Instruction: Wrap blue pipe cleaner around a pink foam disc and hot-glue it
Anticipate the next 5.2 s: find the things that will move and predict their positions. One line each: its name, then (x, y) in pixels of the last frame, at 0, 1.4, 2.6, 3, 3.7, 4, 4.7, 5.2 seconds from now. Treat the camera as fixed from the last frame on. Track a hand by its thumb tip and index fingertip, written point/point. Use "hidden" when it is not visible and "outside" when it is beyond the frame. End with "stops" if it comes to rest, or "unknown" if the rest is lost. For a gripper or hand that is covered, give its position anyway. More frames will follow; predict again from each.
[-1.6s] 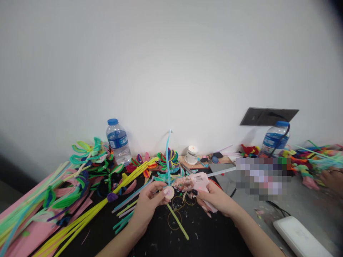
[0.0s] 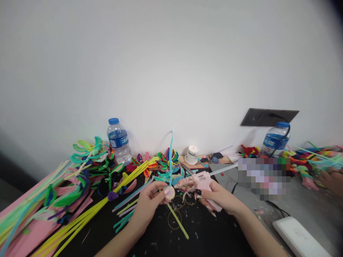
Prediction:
pink foam disc: (169, 193) (168, 192) (166, 188) (168, 191) (178, 210) (178, 211) (176, 205) (170, 194)
long blue pipe cleaner: (171, 158) (169, 158) (164, 154) (169, 157) (140, 185) (209, 219) (203, 178) (203, 191)
pink hot glue gun: (203, 183) (202, 183) (203, 174) (212, 170) (216, 173) stops
left hand: (169, 190)/(167, 187) (169, 189)/(167, 186) (164, 186)/(164, 183) (167, 188)/(167, 187) (179, 206)/(180, 208) (179, 207)/(180, 208) (176, 202)/(176, 200) (169, 190)/(169, 188)
right hand: (196, 190)/(198, 195) (196, 192)/(199, 198) (201, 181)/(198, 179) (217, 176)/(218, 171) (189, 191)/(186, 185) (191, 195)/(183, 190) (189, 187)/(193, 188) (190, 189)/(197, 199)

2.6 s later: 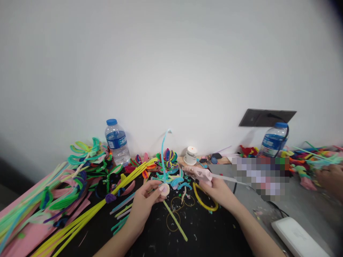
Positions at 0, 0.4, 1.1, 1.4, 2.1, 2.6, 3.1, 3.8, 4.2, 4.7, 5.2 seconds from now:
pink foam disc: (165, 189) (167, 192) (177, 212) (177, 213) (174, 207) (168, 195) (168, 195) (166, 190) (166, 191) (168, 193) (171, 195)
long blue pipe cleaner: (162, 155) (167, 158) (138, 186) (208, 220) (202, 179) (202, 191) (233, 195) (207, 212) (202, 220) (196, 223) (195, 224)
pink hot glue gun: (202, 174) (211, 170) (214, 174) stops
left hand: (163, 187)/(162, 184) (166, 189)/(165, 188) (177, 208)/(179, 209) (178, 208)/(178, 209) (175, 203)/(175, 201) (168, 191)/(168, 189) (168, 191)/(167, 186) (164, 188)/(165, 187) (165, 189)/(165, 188) (169, 192)/(167, 190) (170, 195)/(169, 192)
right hand: (200, 182)/(197, 180) (216, 177)/(217, 171) (187, 192)/(184, 186) (190, 196)/(182, 191) (187, 188)/(191, 189) (188, 190)/(195, 200) (190, 190)/(194, 199) (186, 199)/(186, 205) (183, 206)/(183, 212) (181, 209)/(180, 218) (178, 209)/(176, 216)

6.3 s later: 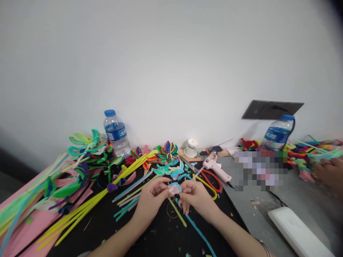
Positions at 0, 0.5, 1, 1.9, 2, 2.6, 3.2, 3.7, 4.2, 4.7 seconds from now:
pink foam disc: (175, 189) (177, 189) (177, 190) (178, 187) (178, 189) (178, 191) (181, 199) stops
long blue pipe cleaner: (193, 223) (192, 222) (193, 220) (195, 219) (195, 221) (201, 226) (209, 232) (211, 232) stops
left hand: (172, 189)/(171, 182) (172, 187)/(171, 184) (172, 187)/(173, 189) (169, 186)/(173, 186) (168, 188)/(174, 188) (168, 192)/(175, 192) (173, 199)/(178, 200) (171, 202)/(179, 203) (172, 201)/(177, 203) (174, 200)/(178, 205)
right hand: (176, 194)/(179, 193) (178, 191)/(183, 191) (178, 191)/(183, 192) (179, 189)/(186, 190) (178, 191)/(185, 191) (180, 195)/(185, 194) (184, 205)/(187, 203) stops

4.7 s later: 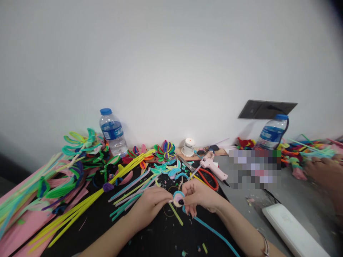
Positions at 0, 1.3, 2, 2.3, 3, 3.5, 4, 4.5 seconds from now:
pink foam disc: (178, 199) (178, 197) (178, 197) (177, 198) (177, 198) (177, 198) (177, 198) (176, 191)
long blue pipe cleaner: (207, 227) (208, 227) (208, 226) (207, 226) (204, 225) (204, 226) (204, 225) (201, 224)
left hand: (170, 199)/(175, 203) (170, 197)/(176, 202) (171, 197)/(174, 199) (170, 198)/(175, 201) (169, 197)/(175, 200) (169, 198)/(174, 201) (169, 200)/(175, 202) (168, 192)/(174, 191)
right hand: (181, 203)/(183, 202) (180, 201)/(182, 201) (180, 201)/(184, 200) (179, 203)/(183, 202) (179, 202)/(184, 201) (179, 201)/(183, 201) (179, 201)/(183, 200) (178, 193)/(182, 194)

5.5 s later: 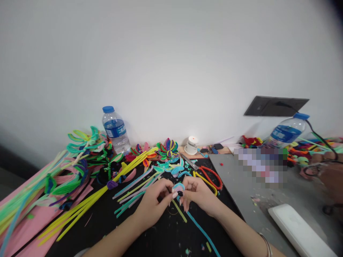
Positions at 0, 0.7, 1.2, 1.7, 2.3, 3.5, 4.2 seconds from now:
long blue pipe cleaner: (197, 225) (192, 226) (196, 219) (203, 225) (208, 220) (186, 150) (188, 152)
left hand: (175, 192)/(174, 193) (173, 198)/(180, 185) (171, 194)/(174, 188) (168, 193)/(172, 195) (171, 190)/(171, 187) (175, 191)/(173, 182) (173, 191)/(173, 185)
right hand: (179, 192)/(182, 192) (179, 193)/(181, 193) (179, 190)/(178, 191) (185, 190)/(179, 191) (182, 189)/(180, 191) (182, 183)/(186, 186) (182, 184)/(187, 187)

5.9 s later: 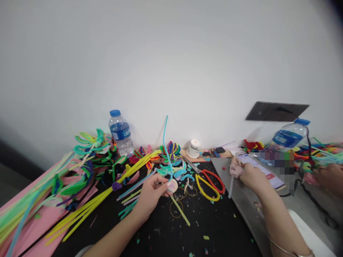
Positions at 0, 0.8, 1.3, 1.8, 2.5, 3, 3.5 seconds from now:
pink hot glue gun: (236, 169) (210, 171) (204, 178) stops
right hand: (240, 172)/(242, 167) (206, 176)/(204, 173) (197, 184)/(194, 183) stops

